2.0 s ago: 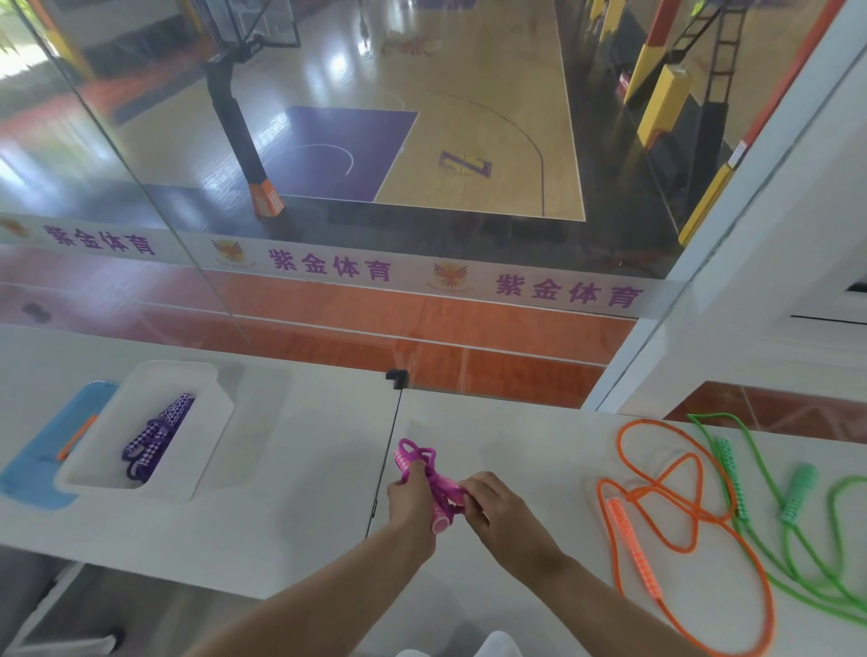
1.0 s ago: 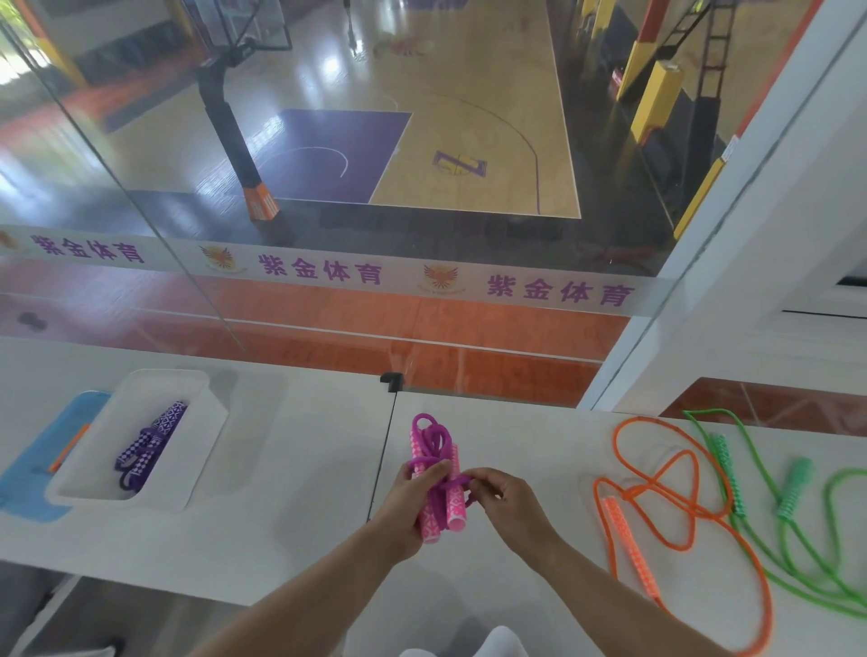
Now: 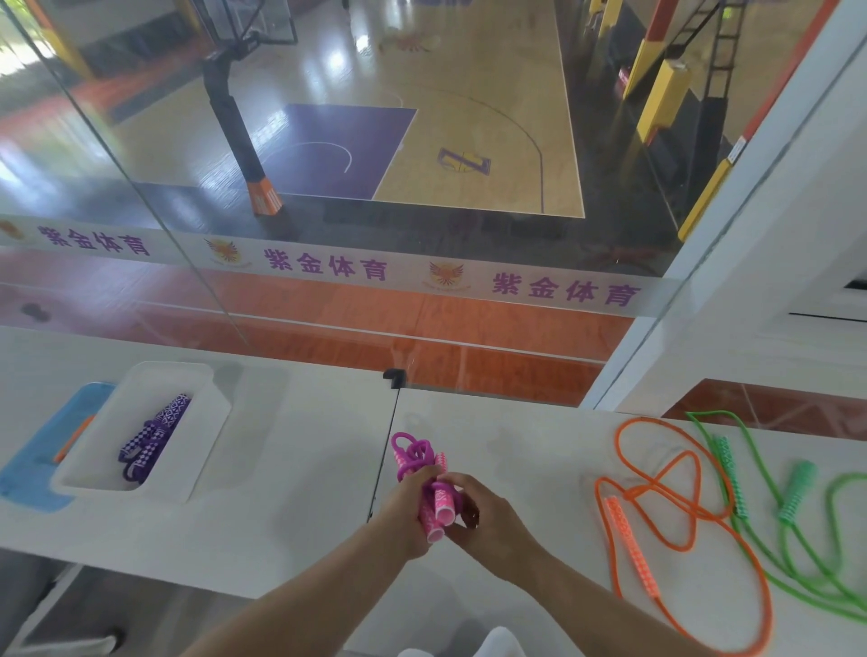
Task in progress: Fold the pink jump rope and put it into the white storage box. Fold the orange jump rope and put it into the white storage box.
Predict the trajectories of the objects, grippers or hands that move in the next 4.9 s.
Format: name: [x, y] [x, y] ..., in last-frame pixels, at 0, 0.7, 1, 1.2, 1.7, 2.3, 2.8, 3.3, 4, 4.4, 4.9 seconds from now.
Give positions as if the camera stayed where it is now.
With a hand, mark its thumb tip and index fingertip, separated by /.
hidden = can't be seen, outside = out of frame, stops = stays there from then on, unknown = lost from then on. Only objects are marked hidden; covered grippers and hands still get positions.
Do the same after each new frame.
pink jump rope: [428, 485] [409, 484] [350, 485] [314, 490] [225, 489] [68, 429] [138, 416] [179, 419] [131, 423] [132, 409] hidden
left hand: [449, 477]/[443, 477] [427, 479]/[416, 464] [375, 482]/[371, 477] [342, 486]/[341, 485] [257, 482]/[261, 482] [113, 428]/[123, 428] [163, 420]/[171, 411] [189, 431]/[194, 420] [171, 403]/[187, 399] [246, 440]/[250, 448] [509, 634]/[507, 638]
right hand: [434, 524]/[434, 483] [440, 513]/[430, 484] [362, 533]/[366, 496] [335, 540]/[330, 511] [277, 481]/[271, 485] [132, 423]/[141, 418] [178, 415]/[176, 430] [184, 411]/[185, 410] [185, 417]/[180, 427] [278, 482]/[272, 479] outside

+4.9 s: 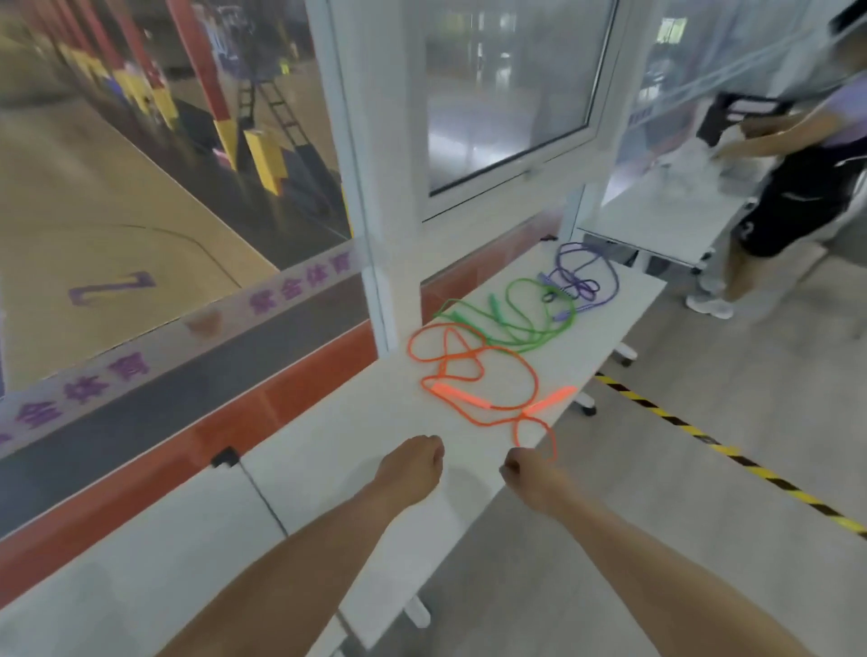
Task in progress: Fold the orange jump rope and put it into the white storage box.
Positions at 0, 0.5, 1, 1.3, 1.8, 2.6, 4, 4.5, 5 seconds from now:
orange jump rope: [481, 383] [481, 383] [481, 383] [479, 382] [473, 354] [450, 347] [417, 378] [426, 365] [397, 370]
left hand: [434, 457]/[436, 464] [478, 395]/[468, 411] [475, 385]/[475, 385] [469, 399]/[471, 401] [468, 357]/[461, 351] [403, 358]/[399, 367] [382, 354]/[387, 360] [440, 347]/[438, 352] [391, 351]/[393, 367]
right hand: [507, 468]/[516, 479] [537, 403]/[540, 414] [522, 379]/[523, 388] [528, 369]/[533, 372] [491, 344]/[485, 349] [441, 335]/[441, 343] [447, 352]/[451, 359] [424, 342]/[430, 349] [442, 328]/[451, 332]

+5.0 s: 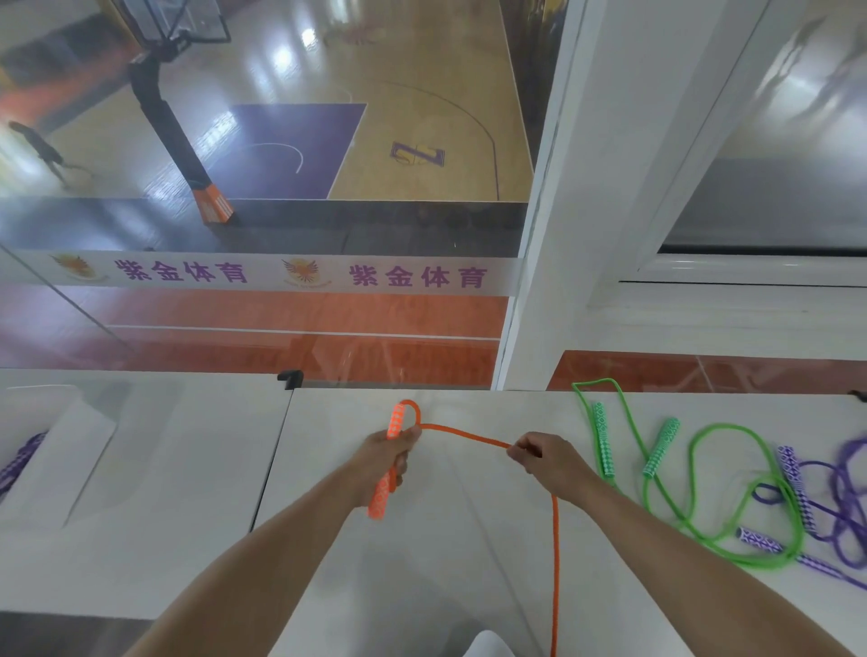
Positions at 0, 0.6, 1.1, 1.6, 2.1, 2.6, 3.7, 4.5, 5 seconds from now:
orange jump rope: [420, 450] [449, 485] [436, 532] [452, 601] [449, 601] [394, 610] [405, 613] [353, 564] [392, 578]
left hand: [421, 429]/[404, 451] [466, 475]/[464, 480] [450, 513]/[445, 517] [462, 567]/[455, 580] [460, 570]/[463, 569] [405, 563]/[409, 566] [446, 575]/[437, 608] [371, 545]/[366, 553] [419, 559]/[406, 572]
right hand: [509, 447]/[517, 462] [466, 494]/[453, 504] [463, 550]/[460, 579] outside [488, 602]/[483, 620] [425, 606]/[445, 606] [449, 581]/[442, 603] [500, 557]/[487, 570] [424, 616]/[415, 636]

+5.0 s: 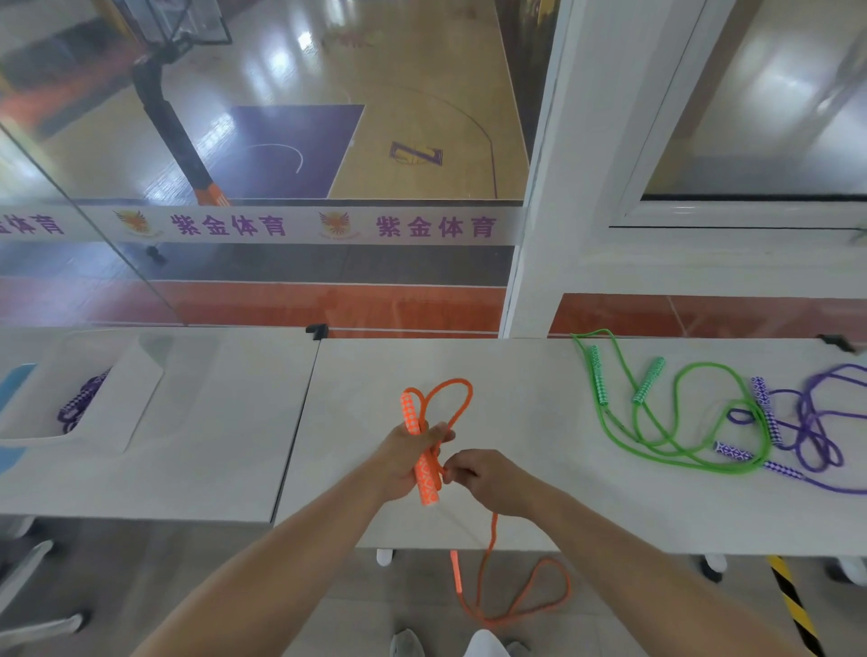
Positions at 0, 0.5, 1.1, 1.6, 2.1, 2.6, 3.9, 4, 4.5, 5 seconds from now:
orange jump rope: [428, 442] [375, 416] [436, 455] [440, 455] [382, 436] [425, 434] [430, 443] [438, 446] [430, 444] [441, 475]
left hand: [449, 429]/[439, 438] [377, 388]/[374, 403] [457, 432]/[452, 453] [456, 446]/[454, 442] [387, 407]/[384, 423] [439, 419]/[437, 432] [458, 432]/[450, 441] [467, 443]/[460, 442] [458, 441]/[451, 440] [463, 484]/[461, 472]
right hand: [454, 471]/[448, 485] [481, 468]/[482, 487] [463, 411]/[457, 426] [459, 413]/[450, 428] [526, 412]/[533, 431] [456, 451]/[446, 464] [475, 428]/[468, 442] [471, 422]/[464, 437] [476, 433]/[477, 451] [487, 395]/[478, 414]

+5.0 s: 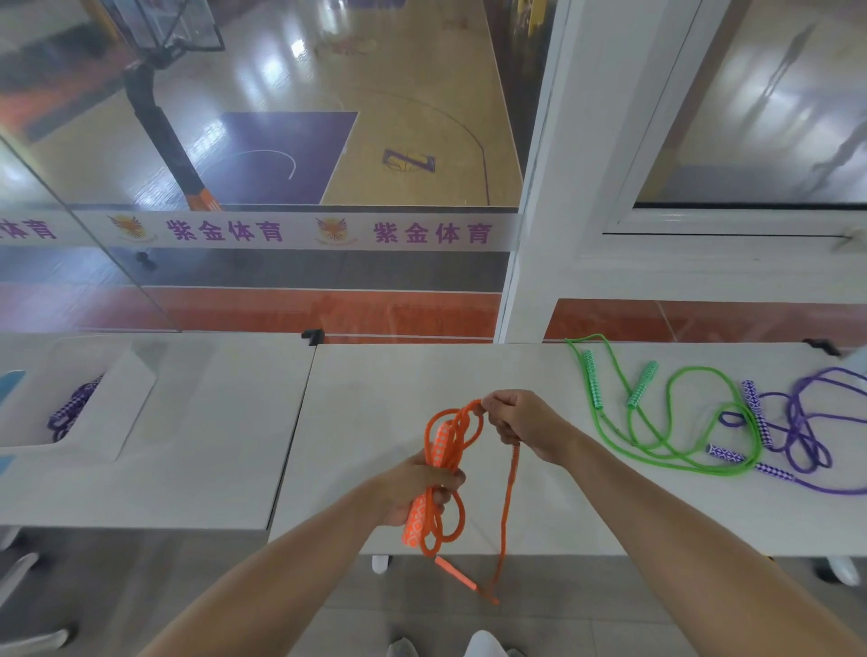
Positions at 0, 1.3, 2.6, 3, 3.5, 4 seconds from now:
orange jump rope: [440, 480] [419, 433] [442, 454] [380, 426] [396, 431] [425, 457]
left hand: [462, 488]/[460, 476] [442, 422]/[436, 433] [464, 454]/[458, 455] [392, 403]/[381, 414] [413, 408]/[416, 414] [439, 443]/[438, 448]
right hand: [486, 399]/[477, 418] [451, 455]/[441, 472] [458, 411]/[454, 426] [507, 418]/[511, 437] [471, 439]/[465, 457] [443, 470]/[434, 478]

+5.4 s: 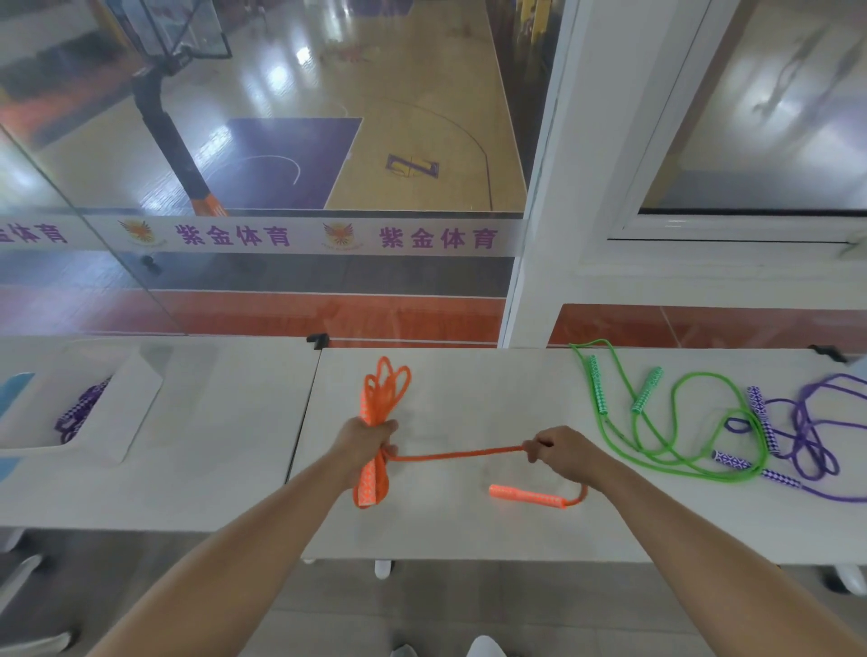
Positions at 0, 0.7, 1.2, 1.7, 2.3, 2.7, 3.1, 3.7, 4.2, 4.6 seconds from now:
orange jump rope: [378, 433] [406, 419] [367, 428] [461, 468] [455, 458] [439, 474] [409, 456] [482, 455] [431, 406] [459, 478]
left hand: [396, 428]/[390, 437] [416, 400]/[411, 404] [387, 413]/[383, 419] [473, 428]/[475, 459] [472, 431]/[476, 450] [462, 487]/[451, 480] [411, 470]/[405, 471] [469, 462]/[461, 464] [416, 418]/[412, 418] [439, 478]/[441, 474]
right hand: [524, 442]/[529, 463] [456, 468]/[457, 491] [504, 442]/[499, 459] [476, 409]/[469, 424] [479, 415]/[478, 422] [495, 411]/[511, 423] [496, 441]/[497, 443] [490, 432]/[483, 439] [460, 454]/[457, 455] [463, 445]/[464, 440]

